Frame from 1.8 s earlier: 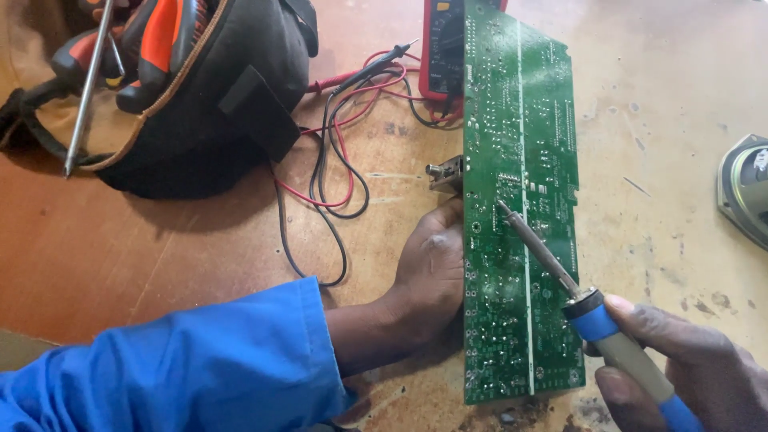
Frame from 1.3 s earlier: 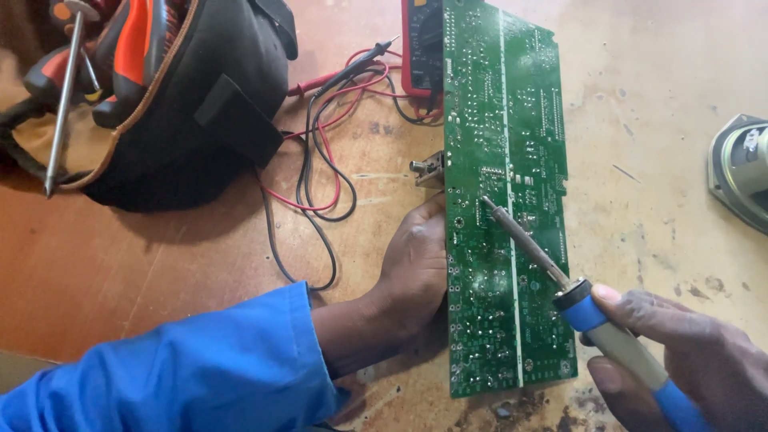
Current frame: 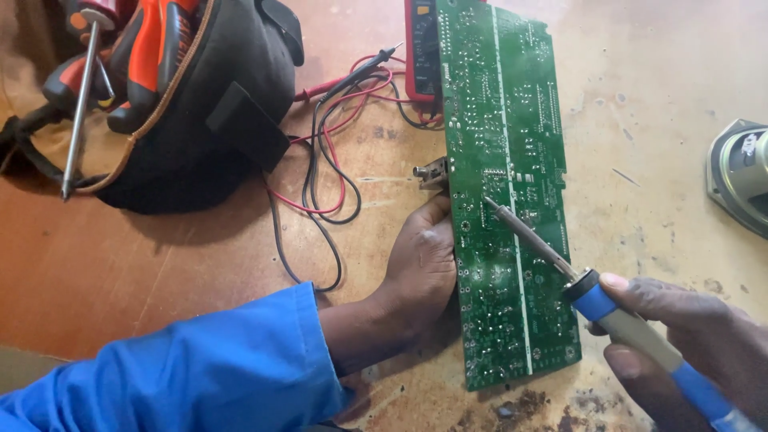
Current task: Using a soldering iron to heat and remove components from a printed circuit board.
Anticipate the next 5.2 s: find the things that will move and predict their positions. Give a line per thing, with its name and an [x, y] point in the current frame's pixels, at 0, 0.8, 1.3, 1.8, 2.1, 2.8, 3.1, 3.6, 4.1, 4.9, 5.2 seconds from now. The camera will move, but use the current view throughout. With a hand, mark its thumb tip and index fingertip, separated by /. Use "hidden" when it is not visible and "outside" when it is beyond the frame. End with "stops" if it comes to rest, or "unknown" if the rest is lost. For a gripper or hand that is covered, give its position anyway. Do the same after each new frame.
green printed circuit board: [509, 196] [510, 194] [494, 189] [513, 204] [513, 204] [513, 204] [513, 204] [489, 193] [490, 178] [566, 201] [643, 227]
blue and grey soldering iron: [604, 307] [619, 294] [695, 270] outside outside outside outside [735, 54] [655, 72] [693, 100] [723, 98]
left hand: [483, 210]/[491, 206] [460, 176]/[489, 197] [425, 134]/[424, 164] [566, 196]/[555, 198] outside outside outside [441, 98]/[432, 82] [448, 126]/[433, 82] [520, 245]/[534, 87] [568, 269]/[639, 163]
right hand: [609, 353]/[613, 291] [630, 329]/[649, 277] [714, 301]/[719, 248] outside outside unknown

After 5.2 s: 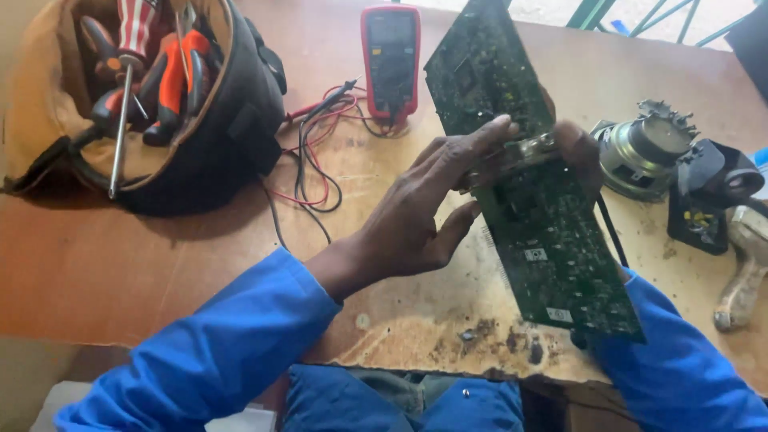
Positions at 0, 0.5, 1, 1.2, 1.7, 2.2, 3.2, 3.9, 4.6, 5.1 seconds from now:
green printed circuit board: [528, 180] [553, 187] [537, 172] [523, 169] [486, 182] [489, 186] [484, 183] [472, 192] [472, 200] [467, 206]
blue and grey soldering iron: [537, 96] [558, 93] [580, 89] [569, 87] [524, 105] [556, 99] [560, 100] [522, 123] [527, 236] [525, 238]
left hand: [481, 198]/[498, 127] [497, 211]/[520, 182] [508, 204]/[521, 167] [484, 184]/[499, 183] [456, 186]/[463, 182] [457, 195]/[461, 190] [454, 191]/[462, 187] [450, 195]/[462, 200] [453, 182]/[459, 183] [446, 190]/[446, 175]
right hand: [521, 166]/[508, 111] [542, 112]/[543, 70] [543, 118]/[571, 72] [483, 144]/[550, 78] [476, 146]/[502, 105] [475, 143]/[535, 96] [476, 146]/[539, 96] [490, 147]/[501, 118] [543, 252]/[533, 211] [540, 252]/[529, 211]

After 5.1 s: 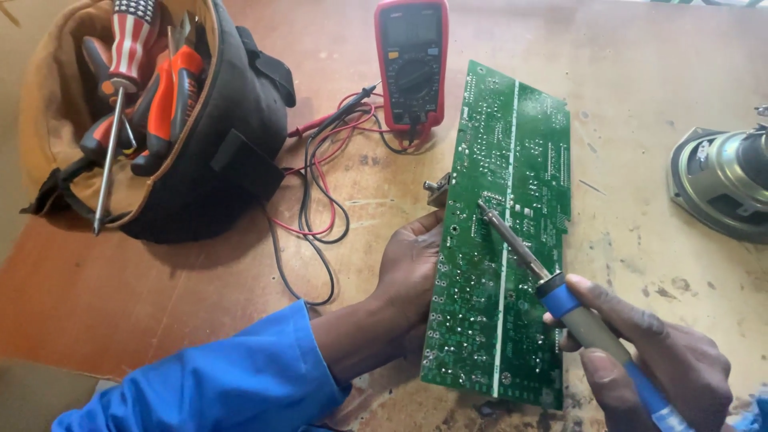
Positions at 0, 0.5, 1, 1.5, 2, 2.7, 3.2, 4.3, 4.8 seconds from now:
blue and grey soldering iron: [570, 310] [577, 309] [586, 306] [585, 301] [570, 310] [558, 317] [559, 315] [555, 313] [547, 319]
left hand: [473, 222]/[475, 202] [468, 215]/[470, 211] [461, 210]/[468, 212] [466, 207]/[476, 217] [466, 217]/[471, 213] [462, 206]/[471, 215] [458, 197]/[471, 206] [461, 202]/[471, 199] [457, 201]/[470, 220]
right hand: [591, 336]/[579, 271] [596, 330]/[590, 274] [608, 323]/[591, 271] [612, 322]/[601, 271] [579, 339]/[583, 282] [549, 357]/[571, 297] [558, 350]/[575, 296] [552, 347]/[564, 295] [543, 362]/[550, 296]

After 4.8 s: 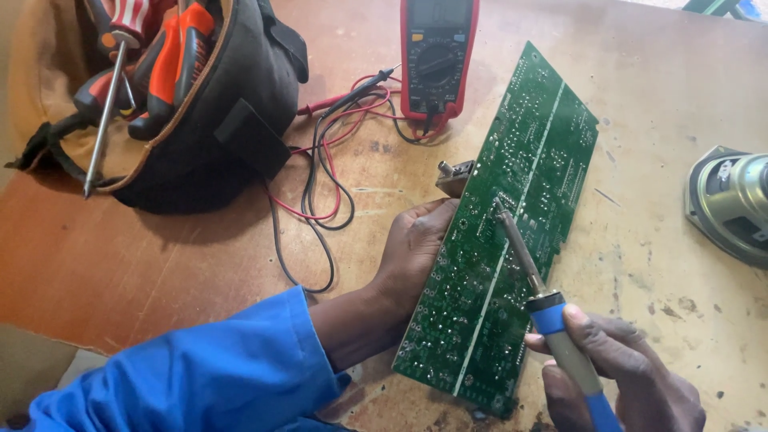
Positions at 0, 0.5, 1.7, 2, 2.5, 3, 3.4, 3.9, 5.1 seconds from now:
green printed circuit board: [505, 230] [505, 230] [503, 231] [495, 236] [484, 228] [530, 233] [530, 233] [530, 233] [484, 236]
blue and grey soldering iron: [556, 330] [561, 339] [581, 344] [620, 337] outside outside outside outside [704, 213]
tiny electronic component with wire leads: hidden hidden hidden hidden hidden [620, 301] outside hidden hidden
left hand: [472, 199]/[483, 220] [466, 198]/[473, 225] [483, 238]/[464, 217] [463, 240]/[451, 224] [381, 208]/[384, 237] [616, 302]/[591, 316] outside outside [436, 223]/[444, 234]
right hand: [547, 373]/[562, 307] [560, 371]/[574, 314] [591, 379]/[592, 322] [638, 371]/[646, 315] outside outside outside outside [598, 257]/[660, 215]

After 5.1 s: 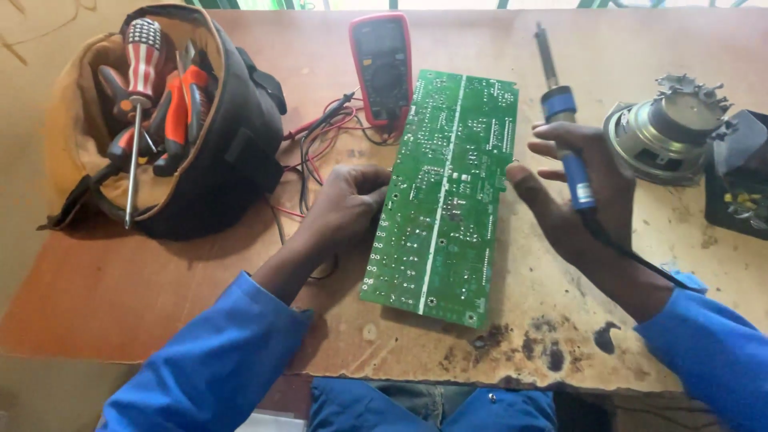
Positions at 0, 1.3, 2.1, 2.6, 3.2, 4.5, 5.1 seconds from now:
green printed circuit board: [444, 196] [463, 179] [457, 183] [452, 192] [453, 197] [447, 203] [447, 206]
blue and grey soldering iron: [563, 122] [516, 140] [507, 148] [505, 150] [537, 259] [471, 282] [474, 283]
left hand: [402, 187]/[410, 195] [444, 187]/[445, 180] [435, 189]/[438, 189] [433, 184]/[434, 189] [434, 187]/[430, 188] [430, 181]/[430, 195] [430, 184]/[435, 194]
right hand: [510, 171]/[541, 133] [480, 204]/[503, 152] [474, 214]/[498, 161] [469, 224]/[493, 165] [536, 317]/[535, 238] [454, 331]/[479, 269] [465, 322]/[481, 270]

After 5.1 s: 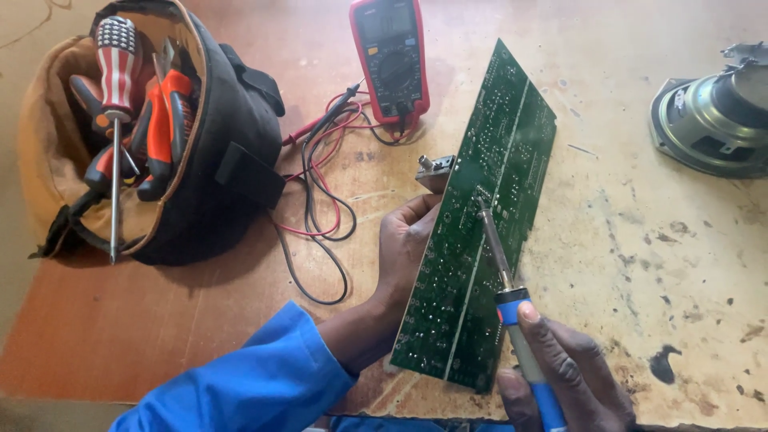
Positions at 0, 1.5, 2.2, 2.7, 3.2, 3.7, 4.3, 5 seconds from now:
blue and grey soldering iron: [518, 322] [517, 323] [515, 324] [517, 327] [534, 324] [533, 325] [526, 322] [530, 319]
left hand: [458, 200]/[465, 212] [456, 208]/[467, 201] [466, 217]/[466, 218] [451, 203]/[460, 218] [454, 201]/[465, 231] [462, 233]/[459, 218] [474, 228]/[476, 212] [468, 222]/[470, 213]
right hand: [509, 368]/[527, 307] [514, 367]/[528, 310] [508, 364]/[525, 310] [513, 367]/[529, 311] [529, 370]/[551, 309] [532, 369]/[548, 311] [522, 363]/[541, 308] [523, 360]/[546, 306]

